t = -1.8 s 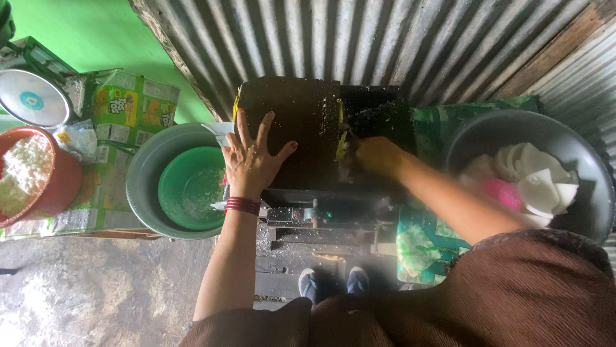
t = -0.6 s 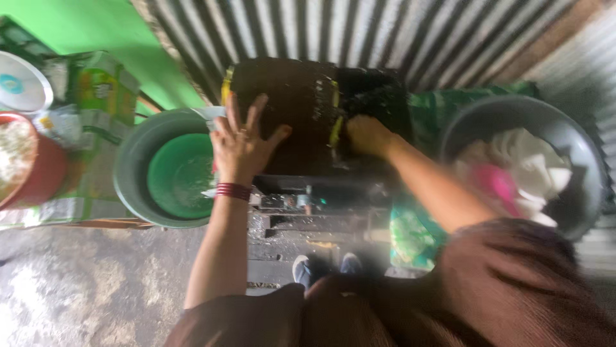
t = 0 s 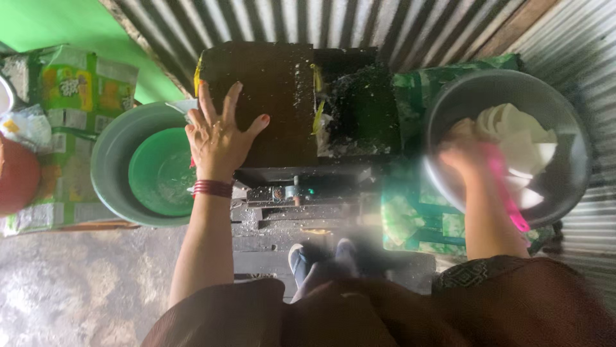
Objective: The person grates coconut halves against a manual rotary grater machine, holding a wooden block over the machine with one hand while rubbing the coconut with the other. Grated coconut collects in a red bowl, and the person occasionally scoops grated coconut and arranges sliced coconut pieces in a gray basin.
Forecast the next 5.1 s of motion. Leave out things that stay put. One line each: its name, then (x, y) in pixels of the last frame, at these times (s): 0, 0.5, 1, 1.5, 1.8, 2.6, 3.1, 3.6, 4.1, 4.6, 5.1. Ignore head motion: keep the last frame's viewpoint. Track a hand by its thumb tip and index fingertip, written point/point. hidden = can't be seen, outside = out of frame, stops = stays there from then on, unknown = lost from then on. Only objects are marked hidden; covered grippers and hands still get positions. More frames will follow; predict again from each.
peeled coconut piece: (462, 132) (376, 108) (337, 120) (333, 120) (333, 119) (335, 120) hidden hidden hidden hidden hidden
right hand: (451, 156)/(451, 142) (404, 107)/(396, 83) (348, 117)/(341, 103) (342, 116)/(338, 109) (337, 118)/(336, 112) (347, 121)/(344, 119) (344, 127)/(338, 125) (349, 122)/(351, 122) (346, 124)/(346, 126) (337, 126)/(335, 125) (446, 124)/(445, 121)

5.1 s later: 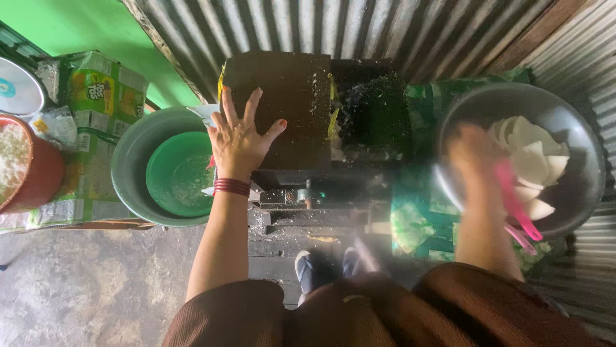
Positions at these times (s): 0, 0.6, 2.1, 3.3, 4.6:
peeled coconut piece: hidden (474, 140) (349, 120) (345, 126) (349, 128)
pink plastic scoop: (507, 183) hidden (478, 141) stops
right hand: (456, 135)/(455, 131) (492, 137)/(490, 112) (347, 113)/(346, 98) (363, 138)/(336, 112) (362, 133)/(355, 117)

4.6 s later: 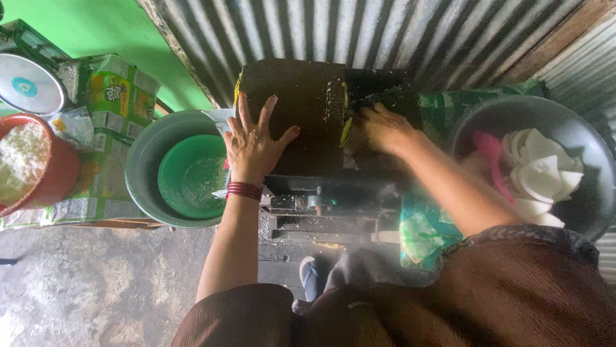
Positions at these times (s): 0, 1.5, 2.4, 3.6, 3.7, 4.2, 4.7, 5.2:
right hand: (372, 141)/(365, 125) (368, 144)/(368, 141) (364, 132)/(366, 131) (361, 152)/(360, 152) (361, 152)/(364, 152) (364, 159)/(368, 154) (361, 156)/(358, 154) (391, 125)/(387, 119)

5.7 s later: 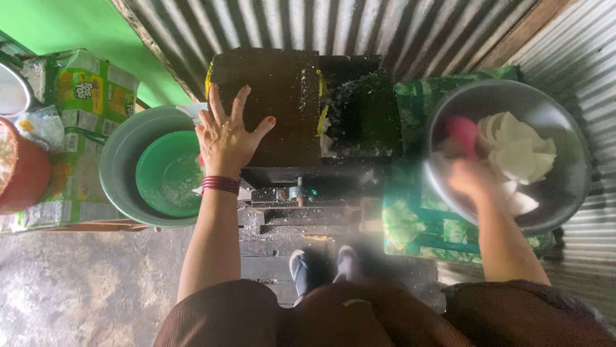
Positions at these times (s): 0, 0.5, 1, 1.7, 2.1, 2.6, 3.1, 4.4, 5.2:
peeled coconut piece: (450, 157) (364, 123) (337, 134) (337, 124) (338, 123) (337, 127) (339, 123) (334, 133) (335, 134)
right hand: (453, 176)/(452, 171) (379, 123)/(367, 99) (345, 141)/(344, 126) (353, 124)/(341, 110) (350, 133)/(337, 107) (351, 118)/(350, 108) (362, 131)/(365, 132) (349, 131)/(346, 124) (346, 137)/(346, 129)

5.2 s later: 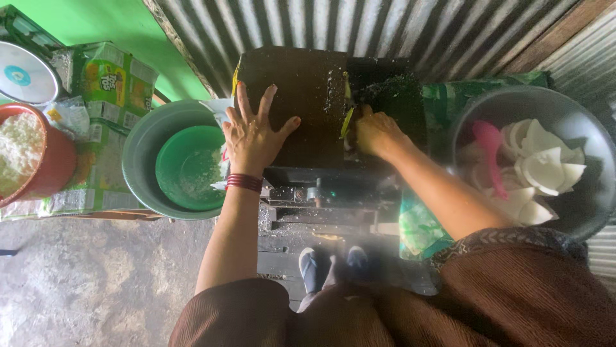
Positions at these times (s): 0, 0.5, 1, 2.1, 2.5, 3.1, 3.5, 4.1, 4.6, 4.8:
peeled coconut piece: hidden hidden hidden hidden hidden hidden hidden hidden (470, 157) (492, 139)
right hand: (363, 138)/(364, 130) (362, 137)/(357, 128) (365, 138)/(364, 124) (356, 144)/(356, 135) (365, 139)/(363, 132) (360, 147)/(362, 145) (360, 144)/(363, 144) (470, 143)/(466, 131) (486, 167)/(488, 157) (514, 146)/(509, 126)

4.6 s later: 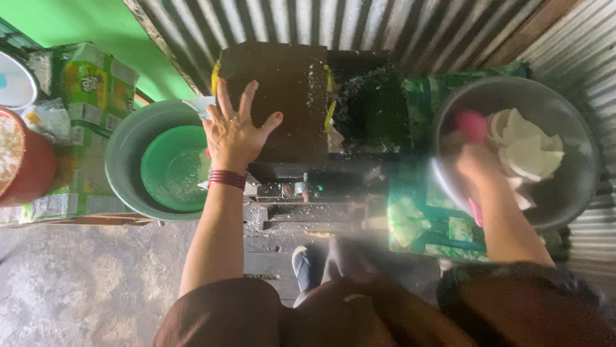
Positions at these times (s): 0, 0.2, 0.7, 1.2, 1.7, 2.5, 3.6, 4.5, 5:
peeled coconut piece: (456, 149) (476, 131) (351, 114) (347, 120) (346, 129) (347, 139) (345, 134) hidden hidden
right hand: (472, 158)/(474, 149) (496, 137)/(492, 116) (374, 121)/(362, 104) (360, 117)/(359, 109) (351, 132)/(358, 119) (366, 141)/(364, 136) (354, 129)/(354, 118) (349, 136)/(356, 134) (344, 140)/(350, 136)

